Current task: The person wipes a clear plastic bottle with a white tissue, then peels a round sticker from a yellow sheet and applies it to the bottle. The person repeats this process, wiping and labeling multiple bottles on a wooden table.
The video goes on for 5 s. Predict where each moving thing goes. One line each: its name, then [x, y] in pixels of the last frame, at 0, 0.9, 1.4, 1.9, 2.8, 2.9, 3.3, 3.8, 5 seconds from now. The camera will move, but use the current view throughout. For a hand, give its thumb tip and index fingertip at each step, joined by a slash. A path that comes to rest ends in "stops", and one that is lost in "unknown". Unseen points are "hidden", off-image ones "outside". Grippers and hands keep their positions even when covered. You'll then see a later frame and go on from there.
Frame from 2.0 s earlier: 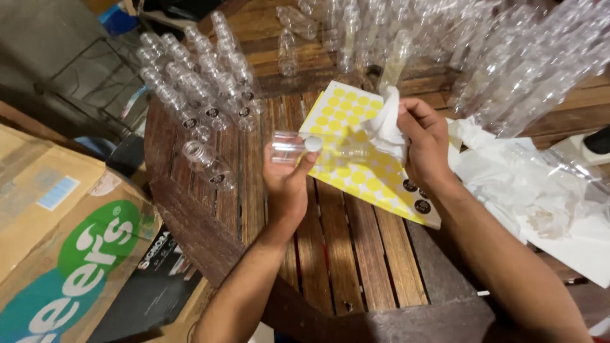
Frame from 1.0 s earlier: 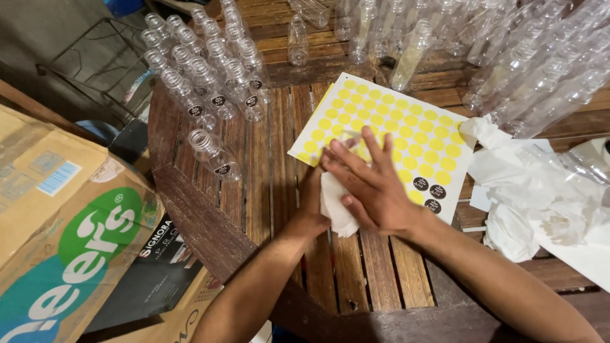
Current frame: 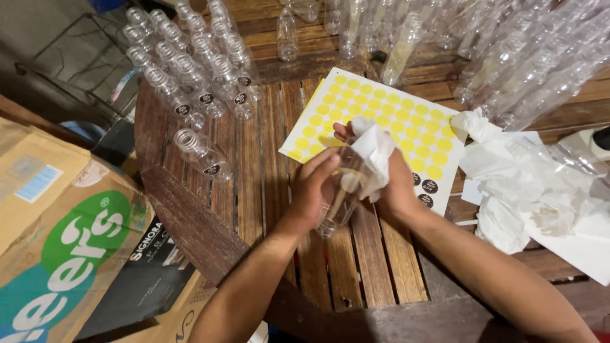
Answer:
clear plastic bottle: [343, 195] [317, 164] [321, 167] [326, 170] [341, 188] [340, 189] [335, 180] [289, 151] [357, 129]
white tissue: [374, 154] [353, 163] [329, 180] [330, 176] [349, 147] [347, 148] [344, 147] [320, 186] [402, 110]
left hand: [339, 159]/[351, 155] [289, 129]/[330, 123] [294, 145]/[325, 143] [304, 143]/[336, 141] [336, 154]/[355, 159] [333, 154]/[350, 160] [333, 151]/[351, 160] [274, 141]/[290, 130] [320, 146]/[321, 142]
right hand: [356, 154]/[331, 142] [363, 142]/[357, 136] [340, 176]/[331, 164] [342, 168]/[331, 166] [360, 146]/[341, 133] [362, 143]/[340, 133] [361, 144]/[344, 128] [331, 178]/[320, 166] [417, 109]/[402, 99]

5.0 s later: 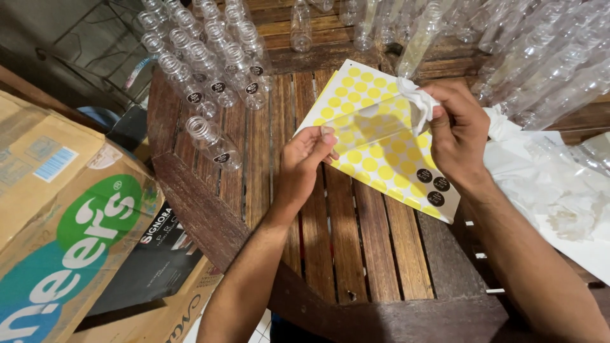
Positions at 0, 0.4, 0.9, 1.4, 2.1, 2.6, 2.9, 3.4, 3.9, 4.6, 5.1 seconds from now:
clear plastic bottle: [370, 122] [370, 123] [378, 114] [371, 102] [383, 115] [383, 108] [377, 105] [380, 107] [379, 111] [360, 120] [354, 131]
white tissue: [417, 103] [409, 96] [391, 107] [350, 140] [410, 96] [387, 117] [365, 133] [386, 133] [377, 135] [348, 151] [366, 134]
left hand: [332, 138]/[332, 133] [356, 154]/[330, 127] [350, 152]/[335, 137] [340, 139]/[354, 139] [376, 163]/[355, 146] [373, 163]/[344, 140] [367, 159]/[339, 138] [359, 161]/[334, 134] [346, 159]/[356, 150] [333, 179]/[330, 168] [344, 186]/[321, 163]
right hand: [433, 103]/[418, 92] [413, 116]/[408, 90] [380, 162]/[374, 121] [348, 182]/[335, 168] [423, 119]/[421, 88] [397, 125]/[409, 96] [371, 151]/[384, 117] [398, 152]/[390, 132] [388, 175]/[384, 141] [373, 185]/[356, 161] [364, 207]/[356, 162]

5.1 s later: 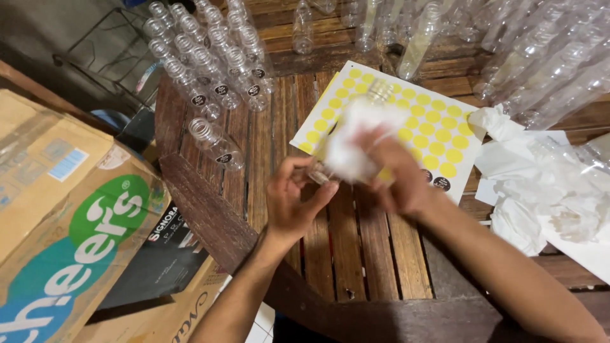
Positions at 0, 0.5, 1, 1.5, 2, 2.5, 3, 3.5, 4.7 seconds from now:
clear plastic bottle: [351, 133] [345, 162] [352, 158] [343, 164] [327, 152] [314, 174] [243, 134] [246, 121] hidden
white tissue: [360, 136] [367, 141] [386, 118] [391, 140] [383, 130] [362, 146] [250, 110] [234, 98] [251, 18]
clear plastic bottle: [216, 144] [216, 144] [216, 144] [216, 144] [216, 144] [216, 144] [216, 144] [196, 129] [201, 94]
left hand: [340, 187]/[319, 164] [305, 177]/[340, 192] [341, 209]/[329, 181] [321, 203]/[305, 175] [306, 182]/[281, 162] [291, 206]/[270, 190] [204, 153]/[192, 117] [172, 125]/[173, 101] [185, 84]/[184, 63]
right hand: [358, 207]/[351, 163] [375, 201]/[366, 155] [397, 135]/[401, 113] [391, 133]/[385, 121] [388, 127]/[384, 108] [362, 142]/[356, 123] [269, 110]/[241, 96] [256, 102]/[231, 98] [268, 15]/[249, 10]

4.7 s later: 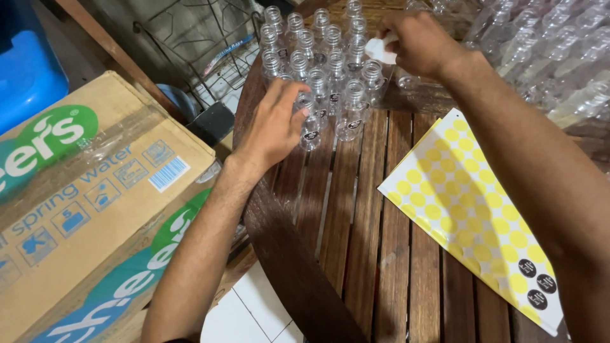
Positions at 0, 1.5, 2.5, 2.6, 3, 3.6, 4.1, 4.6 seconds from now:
white tissue: [380, 50] [598, 241] [603, 245] [599, 244] [540, 256] [501, 321] stops
clear plastic bottle: [308, 120] [339, 130] stops
clear plastic bottle: [578, 106] [578, 106] [568, 117] [568, 116] [511, 168] [455, 221] [495, 232] [533, 241]
left hand: [305, 113]/[309, 91] [489, 172]/[494, 140] [561, 144]/[554, 116] [563, 151]/[547, 123] [498, 193]/[496, 182] [448, 245]/[432, 237] [484, 261]/[471, 241] [525, 265]/[515, 248]
right hand: [400, 52]/[382, 42] outside outside outside [565, 259]/[548, 248] [538, 313]/[510, 303] [558, 301]/[548, 277] [568, 330]/[552, 273]

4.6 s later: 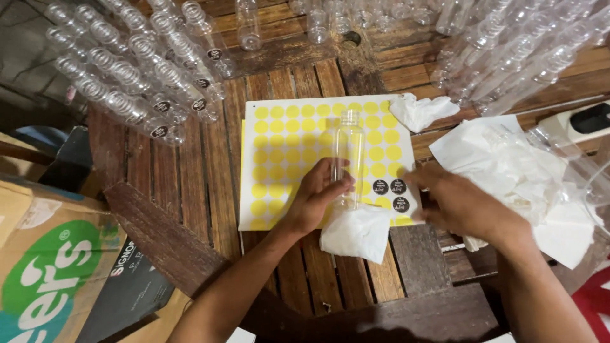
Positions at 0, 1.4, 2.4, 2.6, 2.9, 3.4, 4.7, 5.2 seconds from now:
clear plastic bottle: [348, 158] [361, 225] [355, 219] [353, 218] [351, 216] [361, 213] [259, 193] [258, 188]
yellow sticker sheet: [326, 162] [311, 159] [314, 162] [313, 165] stops
round black sticker: [400, 204] [400, 204] [384, 205] [384, 206] [383, 205] [393, 194] [317, 168] [319, 162]
left hand: [347, 181]/[350, 169] [366, 248]/[381, 220] [365, 250]/[369, 218] [363, 248]/[369, 216] [358, 245]/[365, 212] [374, 237]/[375, 207] [294, 221]/[298, 172] [296, 216]/[294, 166]
right hand: [414, 219]/[397, 177] [387, 233]/[381, 223] [387, 222]/[383, 205] [387, 222]/[384, 206] [395, 217]/[384, 209] [410, 199]/[396, 194] [321, 179]/[313, 185] [330, 167]/[337, 150]

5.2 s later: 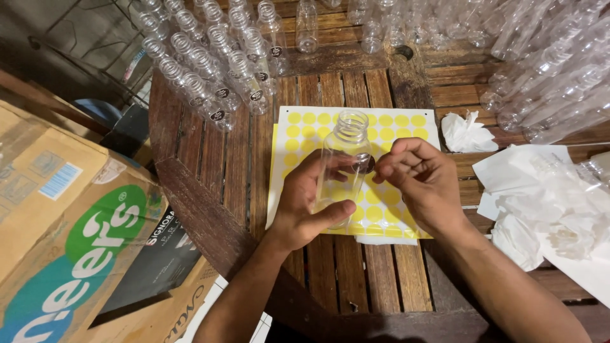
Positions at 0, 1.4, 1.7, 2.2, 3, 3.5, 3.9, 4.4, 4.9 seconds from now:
clear plastic bottle: [343, 170] [332, 132] [335, 129] [339, 132] [343, 134] [341, 134] stops
round black sticker: [365, 164] [376, 143] [348, 160] [346, 158] stops
left hand: [356, 206]/[355, 160] [323, 147]/[340, 125] [330, 142]/[336, 120] [336, 147]/[338, 123] [321, 150]/[339, 124] [322, 152]/[336, 126] [327, 155]/[332, 126] [330, 154]/[332, 126] [333, 155]/[333, 127]
right hand: [383, 169]/[391, 153] [386, 154]/[400, 162] [358, 171]/[375, 176] [351, 167]/[369, 174] [349, 162]/[366, 170] [350, 161]/[370, 170] [349, 163]/[371, 174] [349, 164]/[372, 177] [350, 165]/[375, 177]

